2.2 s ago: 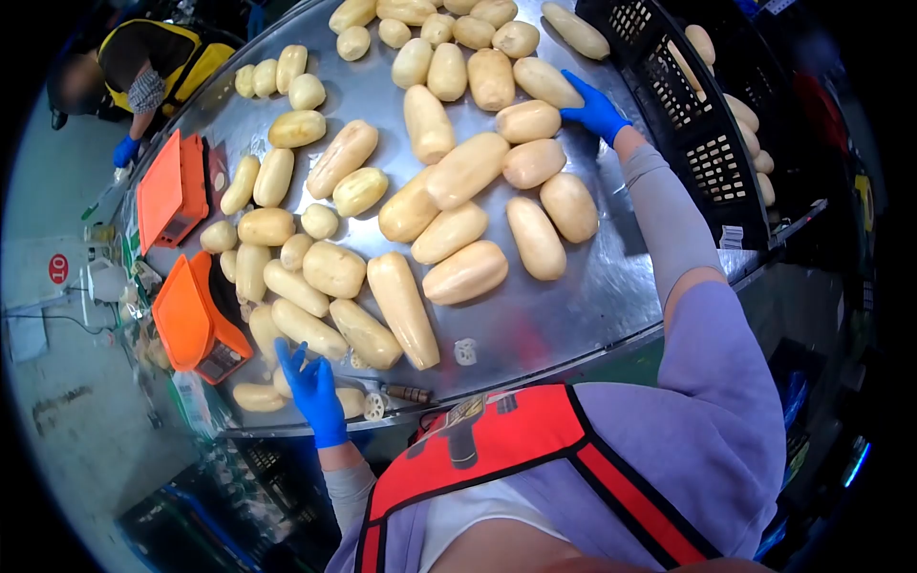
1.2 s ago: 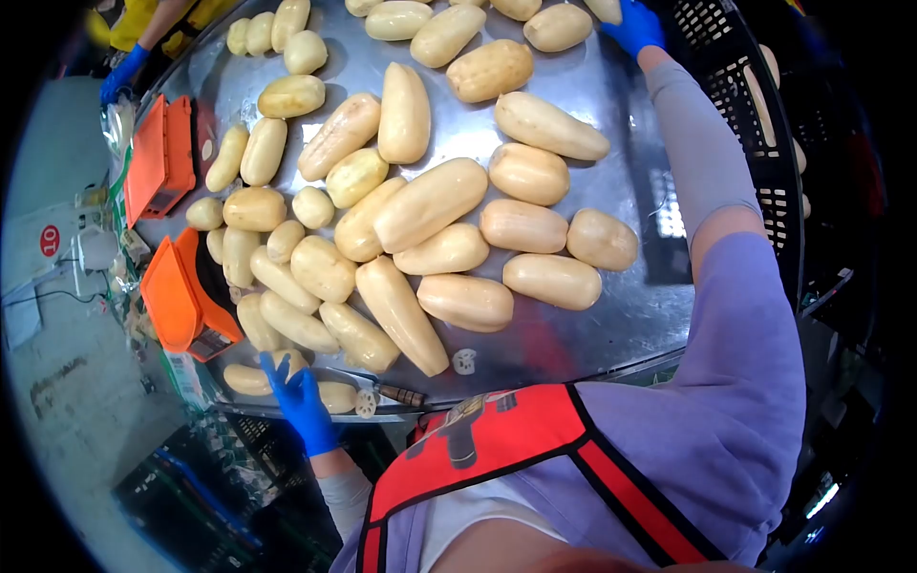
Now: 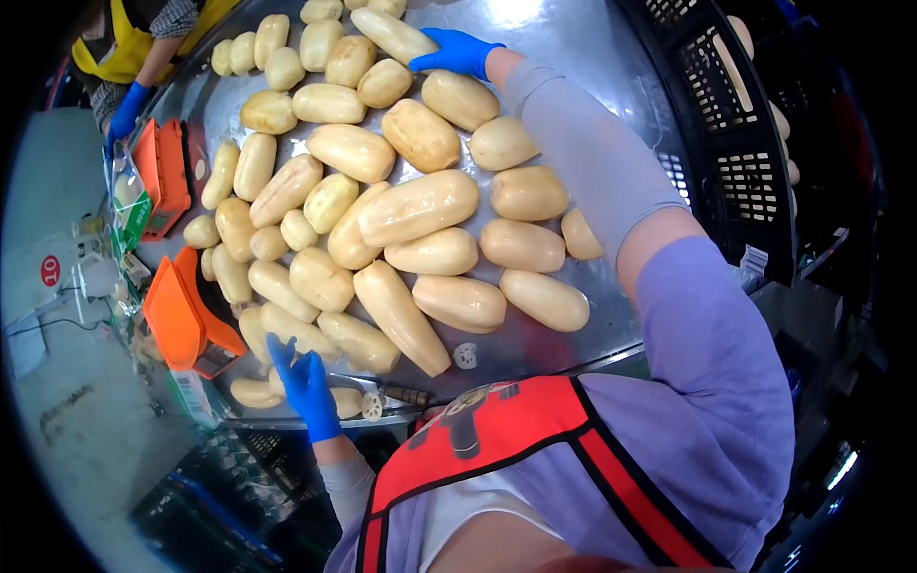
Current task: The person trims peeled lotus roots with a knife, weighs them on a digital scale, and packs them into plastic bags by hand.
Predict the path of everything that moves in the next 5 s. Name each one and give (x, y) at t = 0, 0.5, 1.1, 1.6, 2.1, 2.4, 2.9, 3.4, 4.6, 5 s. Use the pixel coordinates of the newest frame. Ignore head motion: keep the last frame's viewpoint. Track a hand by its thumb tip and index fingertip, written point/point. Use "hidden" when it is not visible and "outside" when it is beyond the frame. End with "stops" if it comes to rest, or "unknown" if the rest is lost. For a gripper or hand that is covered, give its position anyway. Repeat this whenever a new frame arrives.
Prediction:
thick peeled lotus root: (352, 232) (352, 232) (352, 232) (347, 241) (342, 236) (241, 306) (223, 400) (225, 339) (164, 329) (164, 329)
small round peeled lotus root: (384, 83) (385, 76) (385, 76) (385, 76) (385, 76) (385, 76) (385, 76) (385, 76) (385, 76) (424, 53)
slender peeled lotus root: (394, 36) (615, 117) (568, 167) (562, 180) stops
long wide peeled lotus root: (418, 208) (418, 208) (418, 208) (422, 196) (407, 196) (374, 221) stops
plump peeled lotus root: (545, 299) (545, 299) (532, 359) (524, 362) (515, 365) stops
left hand: (315, 361)/(273, 338) (301, 370)/(276, 347) (258, 412)/(240, 395) (256, 431)/(240, 417) (252, 434)/(235, 421) (231, 418)/(216, 399) (210, 411)/(232, 396) (247, 422)/(244, 399) (191, 393)/(183, 387) (212, 426)/(198, 424)
right hand: (412, 69)/(415, 40) (620, 161)/(638, 129) (553, 201)/(593, 174) (342, 245)/(326, 233) (357, 259)/(321, 230) (238, 344)/(214, 269) (220, 452)/(208, 392) (234, 370)/(205, 332) (402, 183)/(414, 149) (428, 65)/(420, 20)

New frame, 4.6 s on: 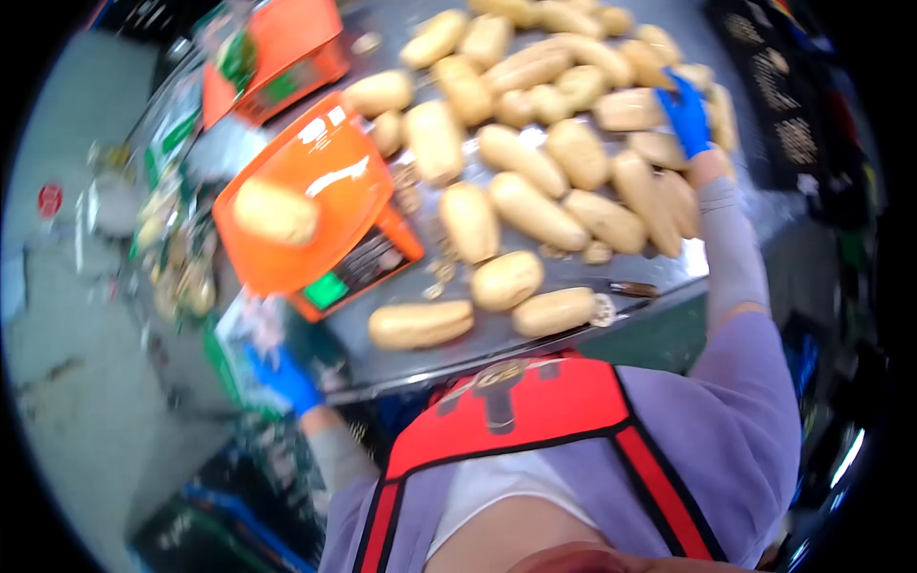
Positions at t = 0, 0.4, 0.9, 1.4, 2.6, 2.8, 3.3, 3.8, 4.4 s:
knife with dark wooden handle: hidden hidden hidden hidden (607, 285) (603, 277) (536, 300) (398, 294) (482, 261)
thick peeled lotus root: (275, 212) (275, 212) (275, 212) (275, 212) (288, 214) (290, 214) (319, 247) (376, 251) (382, 243)
small round peeled lotus root: (615, 21) (611, 19) outside (301, 179) stops
left hand: (273, 345)/(252, 340) (300, 399)/(270, 400) (302, 384)/(271, 384) (290, 387)/(266, 381) (289, 233)/(272, 177) (285, 237)/(275, 178) (345, 309)/(287, 211) (397, 307)/(343, 223) (397, 291)/(345, 217)
right hand: (656, 90)/(663, 70) (608, 29)/outside (568, 3)/outside (344, 166)/(278, 190) (624, 296)/(626, 277) (627, 286)/(632, 271) (524, 306)/(529, 269) (459, 309)/(451, 283) (520, 288)/(521, 256)

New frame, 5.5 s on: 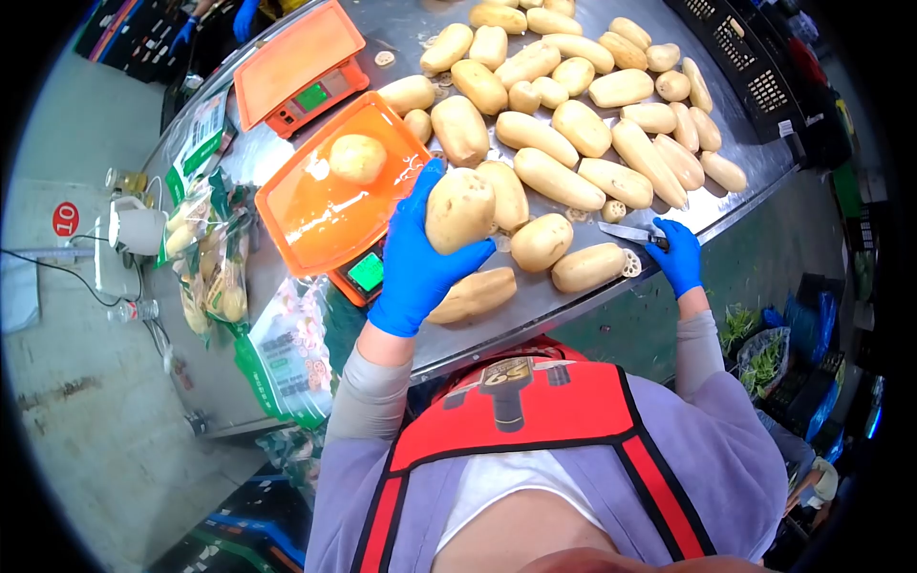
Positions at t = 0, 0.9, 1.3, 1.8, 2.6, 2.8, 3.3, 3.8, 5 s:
knife with dark wooden handle: (636, 235) (645, 247) (645, 247) (645, 247) (561, 248) (503, 278) (551, 231) (642, 241) (596, 281)
thick peeled lotus root: (460, 211) (354, 306) (336, 336) (385, 312) (470, 259) (472, 261) (476, 269) (449, 254) (312, 203)
left hand: (491, 247)/(443, 171) (333, 377)/(308, 371) (333, 381)/(296, 372) (386, 331)/(380, 287) (498, 298)/(456, 231) (504, 302)/(456, 227) (503, 316)/(450, 234) (480, 293)/(420, 216) (339, 377)/(320, 372)
right hand: (652, 244)/(657, 223) (383, 300)/(371, 302) (357, 313)/(346, 318) (558, 208)/(545, 201) (586, 272)/(586, 249) (544, 289)/(551, 275) (563, 251)/(567, 240) (658, 250)/(659, 237) (386, 184)/(325, 188)

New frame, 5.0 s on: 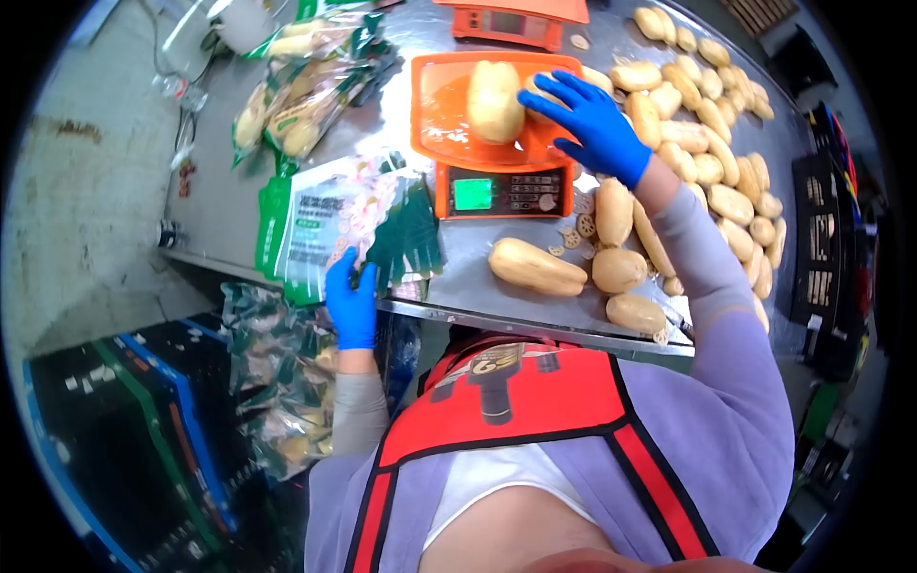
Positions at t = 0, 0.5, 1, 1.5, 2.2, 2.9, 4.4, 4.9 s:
green and clear printed plastic bag: (351, 225) (344, 224) (340, 221) (338, 221) (333, 199) (355, 190) (353, 194) (344, 169)
thick peeled lotus root: (494, 100) (442, 73) (445, 65) (396, 178) (398, 229) (397, 209) (379, 206) (377, 213)
left hand: (370, 270)/(352, 255) (392, 260)/(373, 242) (353, 253)/(352, 252) (375, 255)/(372, 253) (381, 249)/(375, 249) (414, 252)/(402, 264) (394, 226)/(412, 233) (364, 243)/(380, 259)
right hand: (562, 136)/(527, 99) (441, 77)/(457, 46) (458, 78)/(461, 42) (420, 168)/(403, 179) (411, 233)/(410, 213) (409, 224)/(407, 202) (413, 206)/(403, 204) (412, 210)/(403, 214)

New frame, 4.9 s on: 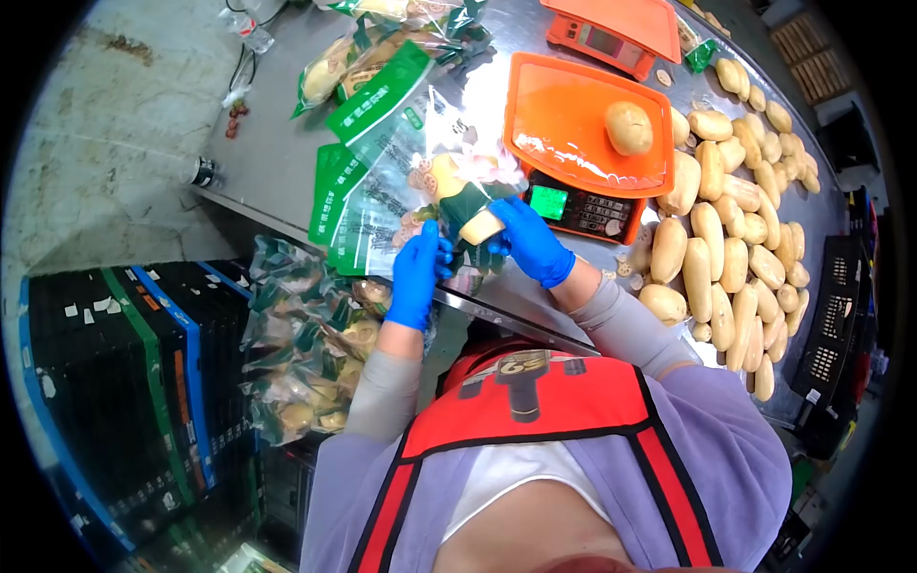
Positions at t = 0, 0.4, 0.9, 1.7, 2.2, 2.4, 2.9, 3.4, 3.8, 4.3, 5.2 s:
green and clear printed plastic bag: (427, 146) (407, 164) (416, 160) (437, 186) (428, 192) (429, 196) (407, 203) (416, 203) (408, 201) stops
thick peeled lotus root: (464, 201) (459, 210) (456, 179) (419, 178) (401, 178) (394, 185) (374, 197) stops
small round peeled lotus root: (628, 127) (628, 127) (628, 127) (628, 127) (628, 127) (628, 127) (628, 127) (628, 127) (626, 125) (575, 214) (577, 238)
left hand: (434, 227)/(446, 246) (426, 230)/(432, 236) (446, 224)/(444, 212) (499, 269)/(500, 261) (439, 241)/(443, 242) (452, 249)/(458, 253) (439, 249)/(446, 253) (433, 244)/(437, 249) (437, 262)/(449, 278) (587, 256)/(558, 169) (576, 279)/(563, 198)
right hand: (494, 205)/(481, 206) (486, 198)/(470, 210) (486, 183)/(465, 183) (454, 182)/(434, 174) (429, 192)/(412, 191) (426, 197)/(410, 197) (426, 231)/(419, 225) (483, 255)/(489, 253) (615, 142)/(632, 105) (619, 176)/(568, 180) (595, 271)/(592, 205)

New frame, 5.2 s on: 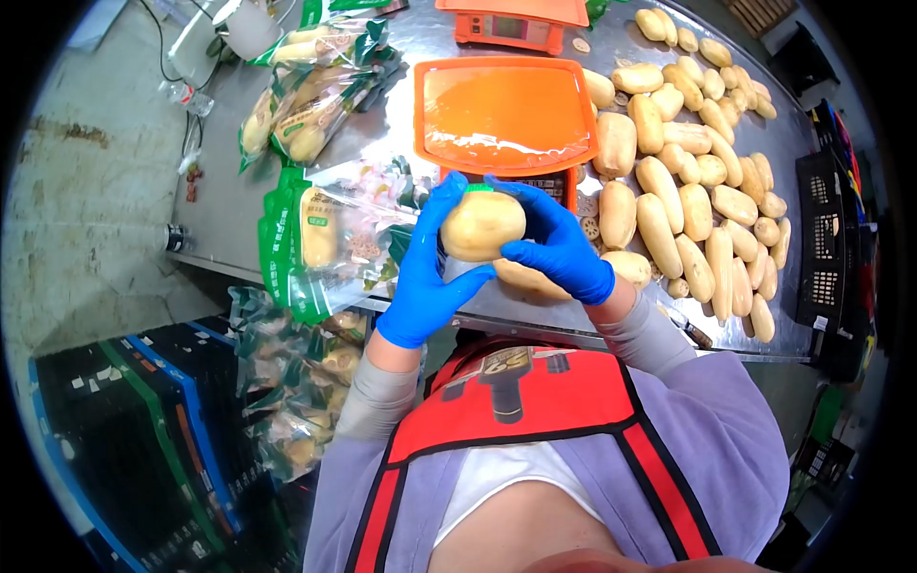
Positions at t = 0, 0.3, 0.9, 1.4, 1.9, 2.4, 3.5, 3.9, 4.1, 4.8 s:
small round peeled lotus root: (481, 225) (466, 232) (565, 247) (753, 281) (744, 238) (748, 207) hidden hidden hidden hidden
oval yellowish peeled lotus root: (711, 169) (711, 169) (711, 169) (711, 169) (711, 169) (706, 170) (571, 209) (538, 231) (520, 232) (511, 232)
left hand: (490, 265)/(456, 191) (463, 246)/(448, 190) (561, 257)/(554, 215) (614, 223)/(611, 193) (541, 228)/(540, 211) (522, 232)/(520, 222) (561, 211)/(555, 182) (504, 217)/(519, 215) (493, 223)/(506, 219) (496, 251)/(482, 213)
right hand: (505, 252)/(493, 189) (484, 273)/(487, 197) (552, 278)/(573, 207) (767, 286)/(760, 269) (757, 239)/(752, 234) (710, 179)/(710, 152) (624, 215)/(610, 192) (569, 229)/(556, 195) (556, 224)/(541, 209) (542, 234)/(521, 217)

